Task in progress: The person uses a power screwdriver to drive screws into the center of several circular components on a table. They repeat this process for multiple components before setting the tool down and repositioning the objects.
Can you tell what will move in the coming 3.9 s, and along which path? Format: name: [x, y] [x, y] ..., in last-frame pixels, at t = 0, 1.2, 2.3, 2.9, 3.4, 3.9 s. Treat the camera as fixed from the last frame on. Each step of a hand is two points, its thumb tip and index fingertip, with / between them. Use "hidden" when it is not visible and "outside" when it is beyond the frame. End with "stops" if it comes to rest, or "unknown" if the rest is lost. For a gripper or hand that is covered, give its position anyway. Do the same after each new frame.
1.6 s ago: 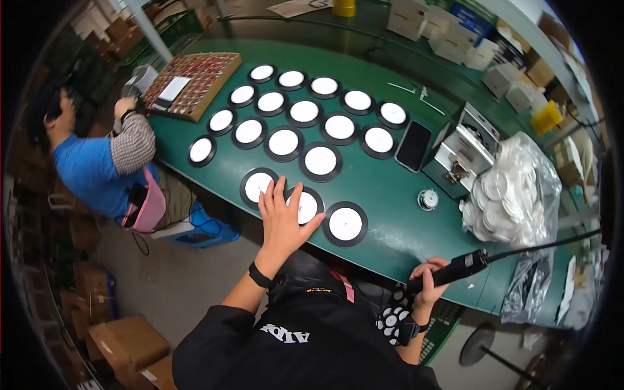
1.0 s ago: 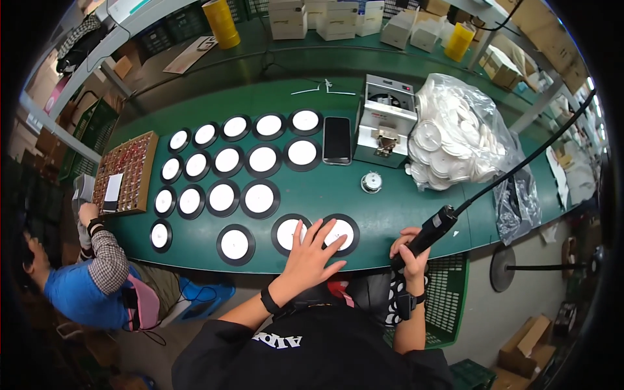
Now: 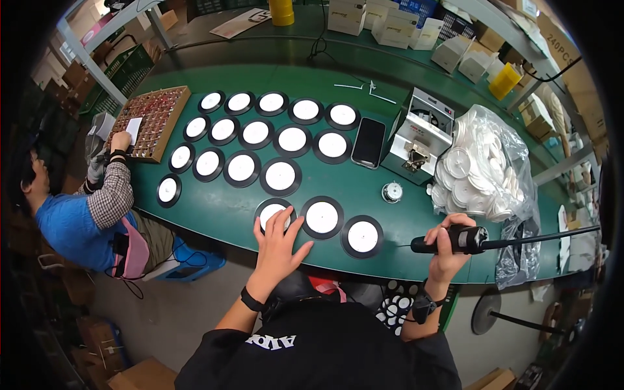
black corded power screwdriver: [451, 241] [464, 205] [459, 127] [440, 236] [438, 244] [435, 237]
left hand: [309, 244]/[301, 220] [364, 265]/[374, 244] [355, 250]/[357, 239] [357, 256]/[363, 240] [357, 256]/[364, 240] unknown
right hand: [440, 230]/[455, 217] [449, 183]/[459, 174] [440, 114]/[451, 115] [417, 226]/[434, 212] [412, 231]/[431, 219] [409, 225]/[425, 221]

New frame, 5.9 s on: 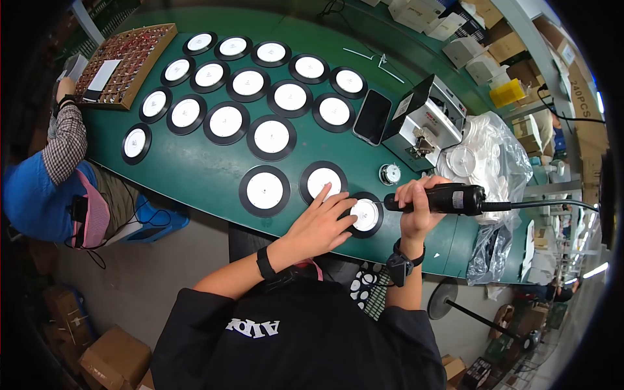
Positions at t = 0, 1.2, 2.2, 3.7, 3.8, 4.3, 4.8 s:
black corded power screwdriver: [437, 199] [431, 197] [486, 143] [417, 208] [417, 208] [488, 159] [482, 142]
right hand: [417, 184]/[429, 180] [406, 182]/[423, 169] [475, 119]/[485, 119] [383, 194]/[403, 189] [383, 195]/[404, 191] [478, 135]/[490, 132] [471, 119]/[478, 122]

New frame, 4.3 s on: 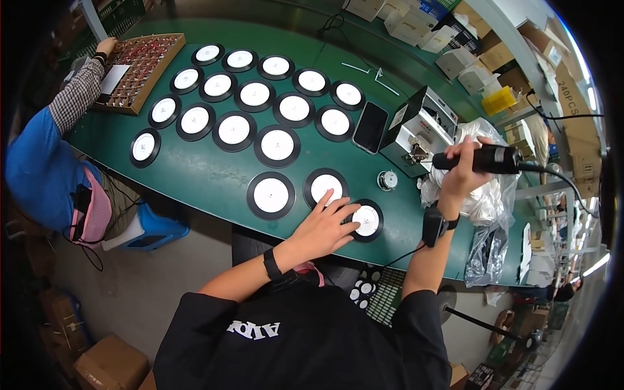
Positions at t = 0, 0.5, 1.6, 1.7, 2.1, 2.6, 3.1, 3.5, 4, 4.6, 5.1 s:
black corded power screwdriver: [478, 160] [472, 145] [417, 239] [416, 241] [422, 242] [413, 241] [454, 280] [464, 287] [471, 136] [424, 228] [413, 211]
black-rimmed white disc: [327, 190] [327, 190] [327, 190] [327, 190] [327, 190] [327, 190] [327, 190] [327, 190] [347, 203] stops
right hand: [467, 138]/[479, 135] [460, 125]/[468, 127] [391, 229]/[409, 217] [392, 231]/[409, 217] [401, 235]/[418, 216] [383, 227]/[403, 223] [460, 269]/[471, 251] [472, 279]/[489, 262] [462, 119]/[471, 120] [403, 212]/[418, 202] [383, 202]/[398, 196]

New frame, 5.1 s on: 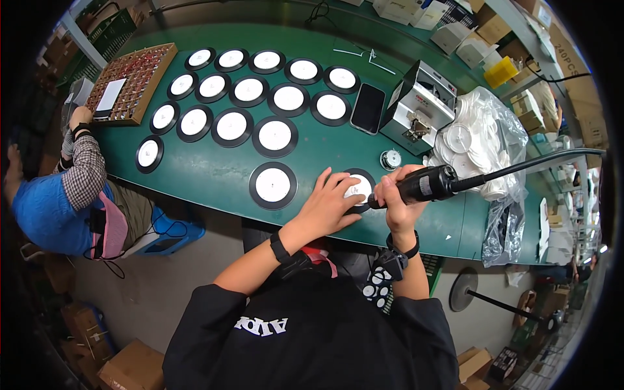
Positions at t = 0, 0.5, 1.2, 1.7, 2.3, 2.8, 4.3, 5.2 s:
black corded power screwdriver: [416, 187] [482, 114] [437, 197] [429, 197] [476, 108] [446, 188] [467, 150] [439, 185]
black-rimmed white disc: [355, 190] [360, 192] [359, 194] [360, 193] [358, 188] [361, 193] [365, 192] [368, 191]
right hand: [384, 180]/[400, 172] [466, 92]/[474, 90] [416, 184]/[430, 174] [401, 186]/[415, 183] [466, 89]/[474, 89] [429, 173]/[441, 164] [449, 132]/[457, 127] [416, 173]/[426, 170]

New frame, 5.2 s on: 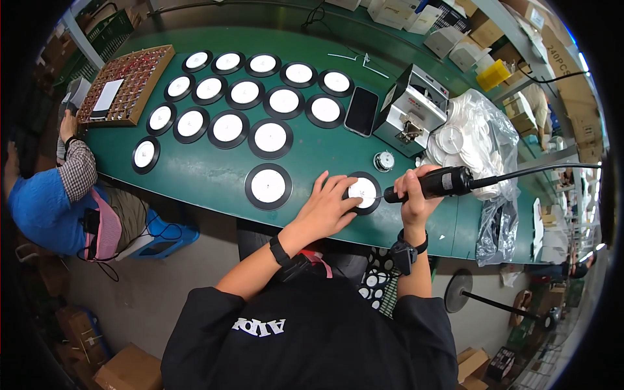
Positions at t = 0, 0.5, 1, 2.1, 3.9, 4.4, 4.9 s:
black corded power screwdriver: [431, 184] [463, 242] [469, 118] [417, 189] [428, 185] [429, 188] [446, 209]
black-rimmed white disc: [268, 186] [268, 186] [324, 179] [350, 190] [360, 194] stops
left hand: [354, 216]/[359, 201] [318, 222]/[322, 200] [326, 205]/[330, 186] [351, 217]/[355, 204] [353, 220]/[360, 206] [355, 220]/[362, 206] [371, 213]/[371, 200]
right hand: [408, 173]/[418, 170] [461, 226]/[474, 207] [456, 97]/[466, 96] [392, 180]/[404, 176] [407, 174]/[419, 166] [408, 176]/[419, 173] [431, 192]/[440, 186]

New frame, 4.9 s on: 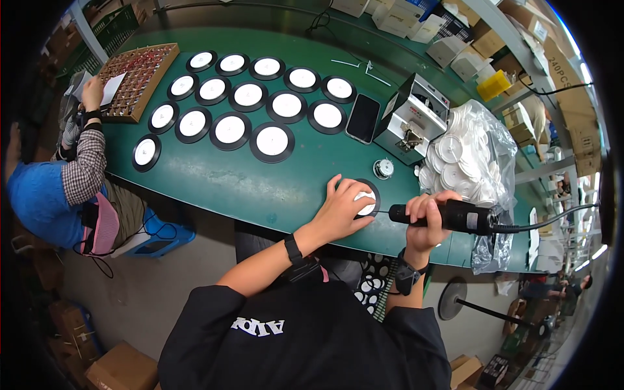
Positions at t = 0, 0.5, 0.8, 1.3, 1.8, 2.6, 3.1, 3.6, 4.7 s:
black corded power screwdriver: [445, 216] [444, 222] [445, 224] [446, 226] [444, 224] [431, 207] [427, 197] [473, 141] [426, 204]
black-rimmed white disc: [361, 200] [361, 199] [361, 199] [362, 199] [362, 199] [362, 201] [362, 199] [350, 192] [359, 202]
left hand: [370, 219]/[371, 206] [369, 219]/[366, 214] [370, 221]/[364, 216] [370, 221]/[364, 217] [368, 220]/[366, 217] [366, 224]/[370, 205] [367, 223]/[371, 203] [341, 217]/[353, 206] [344, 222]/[352, 214]
right hand: [430, 200]/[439, 194] [432, 208]/[443, 201] [434, 211]/[444, 204] [435, 213]/[445, 206] [432, 211]/[442, 204] [412, 192]/[425, 189] [404, 184]/[416, 180] [461, 122]/[471, 118] [400, 193]/[415, 189]

